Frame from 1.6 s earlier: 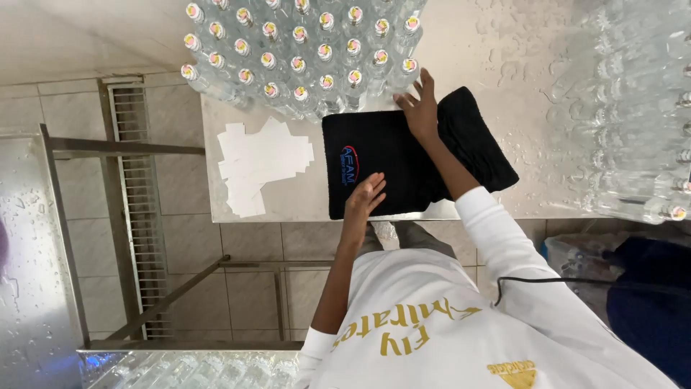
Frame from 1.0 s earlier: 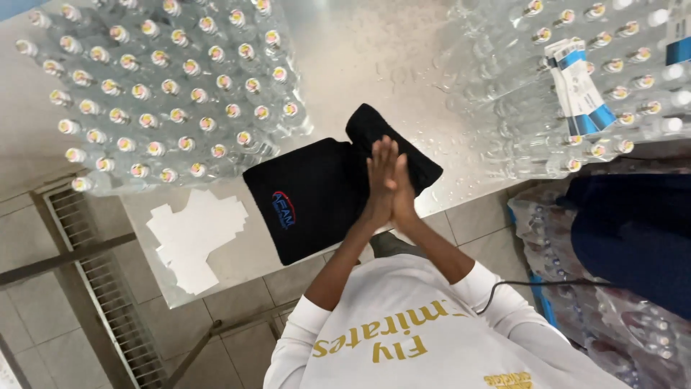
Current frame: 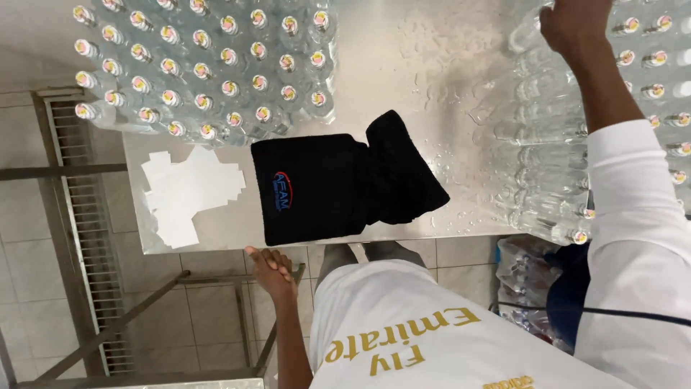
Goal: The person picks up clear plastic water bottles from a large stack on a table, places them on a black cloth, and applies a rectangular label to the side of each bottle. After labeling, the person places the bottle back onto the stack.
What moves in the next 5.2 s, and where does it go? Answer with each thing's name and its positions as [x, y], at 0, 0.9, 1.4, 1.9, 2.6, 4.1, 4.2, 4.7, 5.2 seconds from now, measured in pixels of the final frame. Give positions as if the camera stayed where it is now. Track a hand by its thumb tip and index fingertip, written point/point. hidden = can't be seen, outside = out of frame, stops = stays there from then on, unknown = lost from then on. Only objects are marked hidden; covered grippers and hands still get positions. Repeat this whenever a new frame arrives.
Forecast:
clear plastic water bottle: [532, 29] [312, 201] [305, 205] stops
blue and white label: hidden hidden hidden [606, 167] [497, 168] [336, 236] [322, 245] [326, 254] [305, 265]
left hand: [248, 247]/[272, 266] [226, 243]/[245, 263] [297, 208]/[291, 204] [321, 219]/[322, 217] [374, 214]/[375, 205] [294, 226]/[299, 219] [288, 219]/[287, 212] [321, 250]/[310, 226] [290, 243]/[312, 233]
right hand: [541, 15]/[548, 5] [351, 163]/[373, 195] [461, 223]/[455, 223] [589, 162]/[616, 154] [508, 180]/[514, 167] [373, 258]/[373, 260] [346, 285]/[350, 279] [338, 250]/[342, 242] [302, 258]/[302, 251]

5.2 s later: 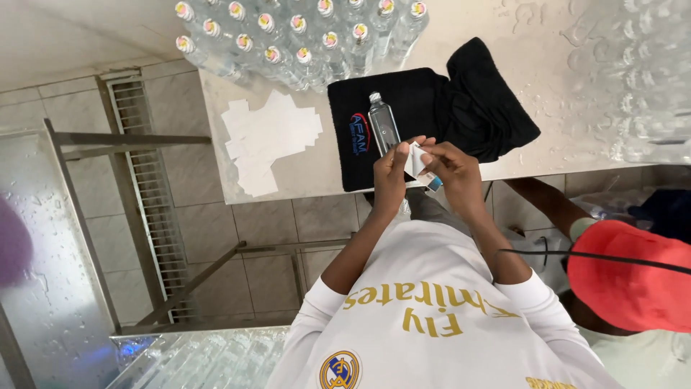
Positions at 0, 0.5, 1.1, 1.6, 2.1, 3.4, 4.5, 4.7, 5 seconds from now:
clear plastic water bottle: [384, 126] [384, 126] [384, 126] [384, 126] [384, 126] [379, 129] [407, 142] [419, 135] [528, 113]
blue and white label: [421, 165] [410, 130] [388, 151] [394, 156] [394, 158] [389, 153] [437, 163] [441, 159] [472, 116]
left hand: [407, 141]/[425, 134] [239, 138]/[238, 138] [368, 146]/[366, 146] [379, 162]/[373, 161] [380, 164]/[374, 165] [380, 162]/[375, 161] [412, 120]/[389, 107] [440, 122]/[411, 98] [537, 149]/[502, 88]
right hand: [420, 157]/[418, 149] [451, 133]/[447, 127] [438, 147]/[435, 135] [407, 152]/[411, 150] [408, 151]/[410, 151] [393, 161]/[416, 145] [444, 148]/[424, 138] [460, 153]/[458, 132] [487, 123]/[520, 97]

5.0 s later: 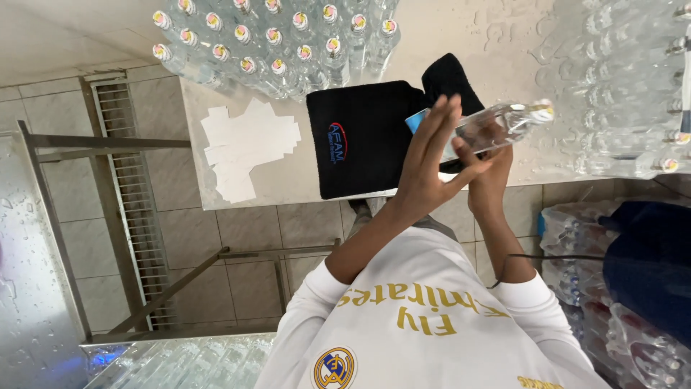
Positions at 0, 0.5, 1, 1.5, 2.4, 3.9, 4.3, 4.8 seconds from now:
clear plastic water bottle: [491, 130] [487, 133] [384, 68] [365, 66] [361, 71] stops
blue and white label: [436, 132] [445, 147] [369, 69] hidden hidden hidden hidden hidden
black cloth with logo: [389, 136] [389, 136] [389, 136] [389, 136] [415, 127] [403, 141] stops
left hand: [493, 166]/[459, 108] [457, 161]/[446, 127] [386, 164]/[353, 131] [386, 166]/[354, 130] [407, 135]/[400, 109] [363, 143]/[335, 129] [363, 144]/[335, 133] [364, 157]/[337, 148]
right hand: [452, 139]/[484, 115] [451, 152]/[472, 117] [369, 77]/[392, 49] [355, 76]/[379, 52] [418, 160]/[417, 146] [674, 69]/outside outside outside

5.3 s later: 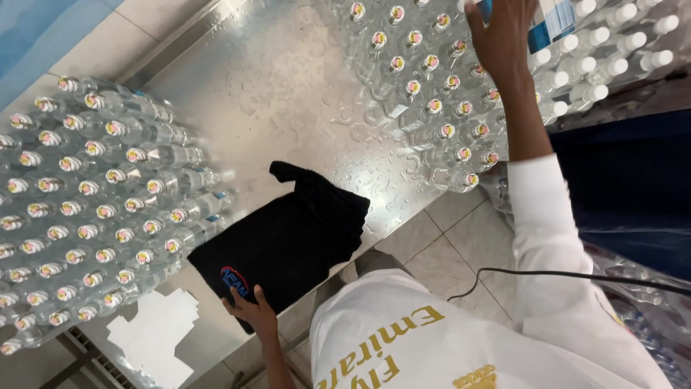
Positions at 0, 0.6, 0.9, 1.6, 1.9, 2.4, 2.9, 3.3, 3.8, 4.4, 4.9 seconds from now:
clear plastic water bottle: [451, 179] [432, 193] [381, 211] [282, 248] [245, 283] [245, 274] [258, 269] [243, 282] [244, 285] [233, 299] [233, 299]
blue and white label: hidden hidden hidden hidden hidden hidden hidden [471, 15] [478, 13] [264, 217] [210, 355]
left hand: [255, 287]/[230, 287] [264, 269]/[236, 260] [273, 292]/[234, 281] [248, 307]/[216, 303] [240, 302]/[212, 298] [263, 272]/[224, 280] [258, 280]/[222, 289] [269, 279]/[240, 271] [272, 300]/[258, 288] [221, 324]/[215, 282] [200, 371]/[201, 351]

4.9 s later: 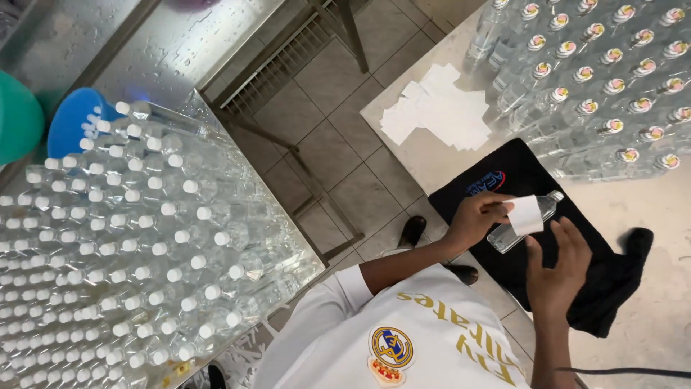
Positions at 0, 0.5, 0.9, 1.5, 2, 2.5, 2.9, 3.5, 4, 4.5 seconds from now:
blue and white label: [525, 215] [523, 241] [553, 232] [539, 239] [535, 243] [532, 233] [521, 235] [603, 232] [514, 196] [526, 214]
left hand: [510, 206]/[515, 200] [521, 220]/[526, 220] [528, 213]/[529, 210] [556, 233]/[564, 228] [546, 232]/[553, 228] [537, 229]/[539, 215] [528, 213]/[542, 215] [427, 98]/[426, 92] [516, 191]/[517, 197] [525, 210]/[514, 213]
right hand: [530, 237]/[555, 223] [522, 229]/[534, 217] [569, 255]/[575, 263] [566, 241]/[566, 236] [568, 237]/[555, 234] [554, 233]/[553, 231] [528, 220]/[527, 215] [646, 269]/[648, 264] [525, 234]/[513, 225] [560, 260]/[530, 236]

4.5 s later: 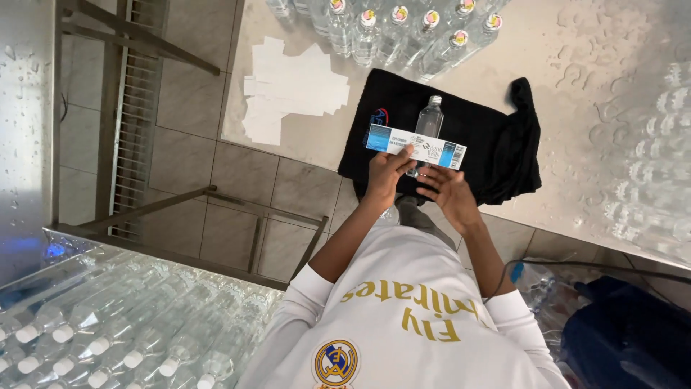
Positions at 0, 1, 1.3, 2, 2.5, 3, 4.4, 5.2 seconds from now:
clear plastic water bottle: [426, 132] [426, 132] [426, 132] [426, 134] [425, 127] [391, 135] [527, 151] outside
blue and white label: [416, 147] [423, 161] [422, 161] [419, 160] [437, 154] [418, 143] [480, 154] hidden
left hand: [411, 147]/[407, 151] [418, 156]/[408, 167] [416, 157]/[406, 166] [409, 158]/[403, 160] [391, 151]/[373, 134] [383, 104]/[362, 103] [485, 165]/[487, 133] [385, 227]/[378, 219]
right hand: [465, 171]/[433, 162] [432, 166]/[434, 172] [429, 167]/[432, 173] [420, 170]/[444, 165] [428, 169]/[454, 139] [435, 169]/[455, 143] [502, 153]/[515, 141] outside

